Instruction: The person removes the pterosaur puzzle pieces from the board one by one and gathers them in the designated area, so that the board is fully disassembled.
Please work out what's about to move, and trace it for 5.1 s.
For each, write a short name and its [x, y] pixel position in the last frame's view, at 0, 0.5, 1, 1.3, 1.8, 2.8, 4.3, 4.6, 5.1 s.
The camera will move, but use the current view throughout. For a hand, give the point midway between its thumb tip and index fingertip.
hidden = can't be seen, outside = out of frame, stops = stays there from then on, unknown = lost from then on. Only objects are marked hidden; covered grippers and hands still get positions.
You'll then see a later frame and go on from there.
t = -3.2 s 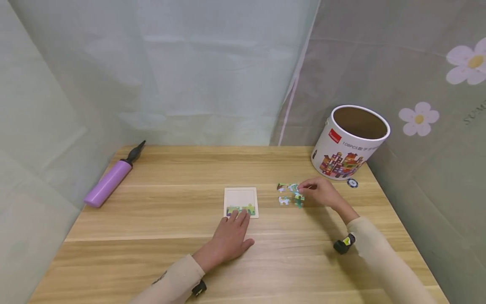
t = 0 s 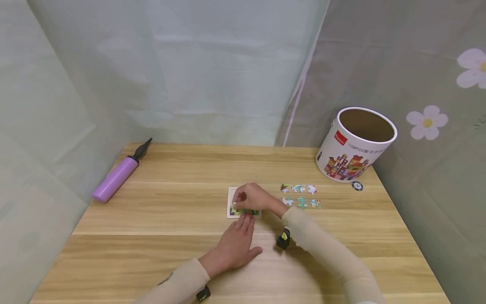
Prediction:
green and purple corner puzzle piece: [235, 209] [249, 202] [277, 207] [286, 213] [289, 216] stops
green edge puzzle piece: [244, 211] [244, 211] [244, 211] [244, 211] [244, 211] [244, 211] [244, 212] [243, 211] [263, 202]
right hand: [226, 207] [240, 197] [270, 201] [279, 208] [282, 211] [250, 198] [232, 209] [233, 207] [255, 198]

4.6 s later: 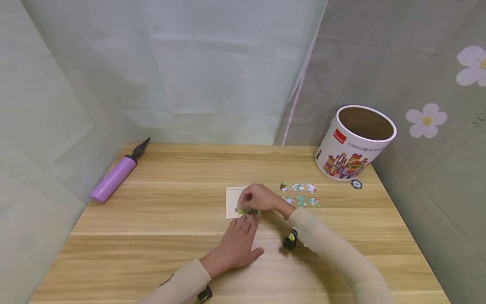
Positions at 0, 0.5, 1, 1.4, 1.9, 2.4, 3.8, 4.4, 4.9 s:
green edge puzzle piece: [242, 210] [262, 202] [294, 209] [304, 216] [306, 218] [305, 218] hidden hidden [305, 219]
green corner puzzle piece: [254, 212] [254, 212] [254, 212] [254, 212] [254, 212] [254, 212] [253, 209] [258, 208] [300, 211]
left hand: [252, 236] [251, 235] [250, 234] [246, 232] [238, 230] stops
right hand: [232, 207] [254, 197] [286, 205] [295, 212] [296, 215] [293, 211] [244, 208] [252, 204] [293, 205]

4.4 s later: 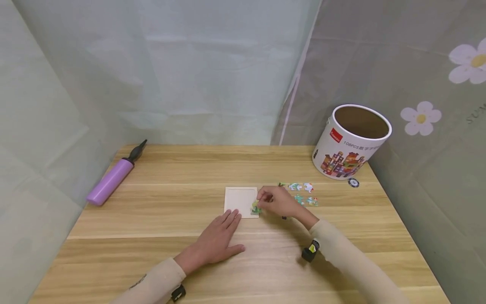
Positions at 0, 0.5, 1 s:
green corner puzzle piece: [256, 208] [298, 210] [318, 215]
right hand: [250, 204] [291, 204] [311, 209]

